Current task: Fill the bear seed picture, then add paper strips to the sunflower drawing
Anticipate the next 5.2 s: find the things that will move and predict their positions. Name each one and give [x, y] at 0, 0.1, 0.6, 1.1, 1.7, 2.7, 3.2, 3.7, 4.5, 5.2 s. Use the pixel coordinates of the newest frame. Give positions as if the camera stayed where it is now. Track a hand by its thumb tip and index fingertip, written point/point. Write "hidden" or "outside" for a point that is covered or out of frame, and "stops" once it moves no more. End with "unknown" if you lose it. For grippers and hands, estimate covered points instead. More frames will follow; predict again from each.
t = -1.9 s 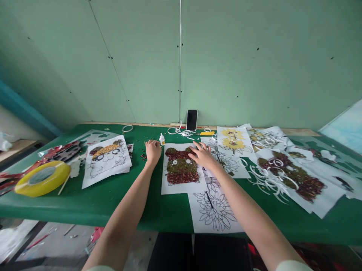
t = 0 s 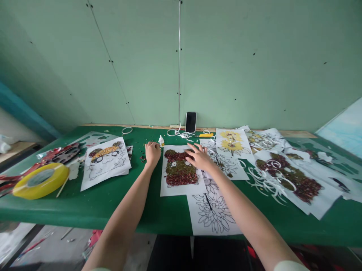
right hand: [187, 157]/[185, 152] [187, 157]/[185, 153] [191, 156]/[186, 149] [193, 155]/[189, 154] [192, 156]/[188, 154] [192, 156]/[188, 154] [190, 155]/[186, 153] [188, 155]/[185, 150] [195, 153]/[193, 142] [197, 154]/[194, 142]

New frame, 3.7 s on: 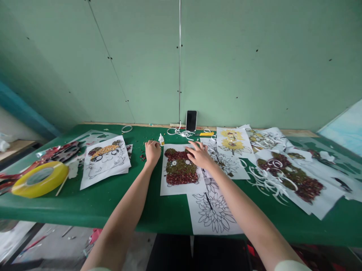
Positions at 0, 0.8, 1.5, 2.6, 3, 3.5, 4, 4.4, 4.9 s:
small white glue bottle: [161, 140] [161, 140] [161, 140] [161, 140] [161, 140] [172, 141] [188, 142] [203, 141] [201, 143]
left hand: [156, 145]/[161, 146] [156, 145]/[161, 146] [155, 145]/[160, 146] [155, 145]/[161, 146] [159, 141]/[156, 137] [176, 140]/[174, 142] [186, 144]/[186, 138] [162, 139]/[159, 131] [159, 141]/[156, 134]
right hand: [188, 154]/[185, 149] [195, 152]/[193, 141] [197, 153]/[194, 141] [196, 153]/[194, 143] [197, 150]/[195, 142] [190, 149]/[188, 144] [192, 147]/[189, 147] [206, 138]/[209, 142] [202, 140]/[203, 142]

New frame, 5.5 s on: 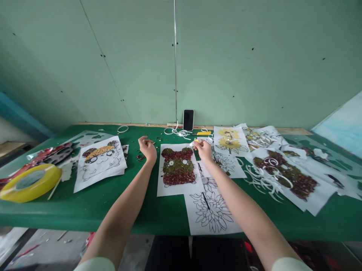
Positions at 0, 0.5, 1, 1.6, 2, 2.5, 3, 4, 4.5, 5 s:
left hand: [149, 144]/[147, 138] [151, 143]/[149, 138] [150, 144]/[148, 138] [151, 144]/[150, 139] [151, 144]/[152, 140] stops

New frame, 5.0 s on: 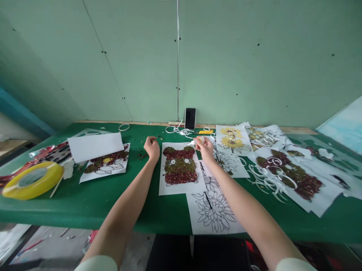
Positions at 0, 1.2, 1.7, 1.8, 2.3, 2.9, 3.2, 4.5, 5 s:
small white glue bottle: [194, 142] [199, 139] [200, 138] [199, 138] [196, 143] [199, 143] stops
red and green bear seed picture: [180, 166] [180, 166] [180, 166] [180, 166] [180, 166] [180, 166] [179, 166] [176, 162] [174, 159]
left hand: [153, 143]/[156, 140] [153, 142]/[156, 140] [154, 143]/[157, 140] [154, 143]/[157, 140] [154, 143]/[157, 140] [160, 146]/[160, 135] [159, 149]/[161, 137] [159, 139]/[158, 135] [159, 135]/[156, 132]
right hand: [197, 139]/[197, 139] [198, 141]/[200, 139] [197, 141]/[198, 139] [195, 142]/[196, 140] [193, 145]/[195, 143] [195, 147]/[198, 147] [196, 147]/[198, 144] [197, 146]/[201, 140] [198, 146]/[202, 140]

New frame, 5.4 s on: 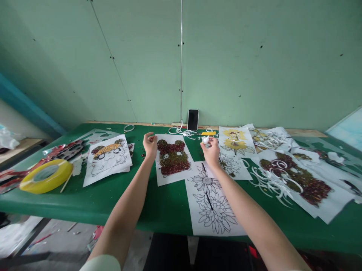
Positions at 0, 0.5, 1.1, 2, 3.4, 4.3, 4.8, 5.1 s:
small white glue bottle: [206, 141] [206, 140] [199, 141] [193, 147] stops
left hand: [156, 137]/[153, 134] [149, 138]/[146, 135] [150, 138]/[146, 136] [150, 139]/[148, 136] [160, 145]/[155, 135] unknown
right hand: [202, 142]/[208, 138] [202, 142]/[207, 139] [195, 144]/[201, 140] [190, 150]/[195, 143] stops

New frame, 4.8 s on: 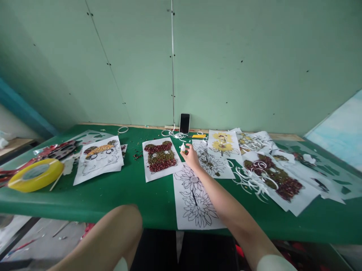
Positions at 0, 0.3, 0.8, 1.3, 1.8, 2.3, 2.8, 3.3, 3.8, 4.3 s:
red and green bear seed picture: [161, 158] [161, 158] [161, 158] [161, 158] [161, 158] [158, 160] [156, 161] [154, 162] [155, 160] [156, 164]

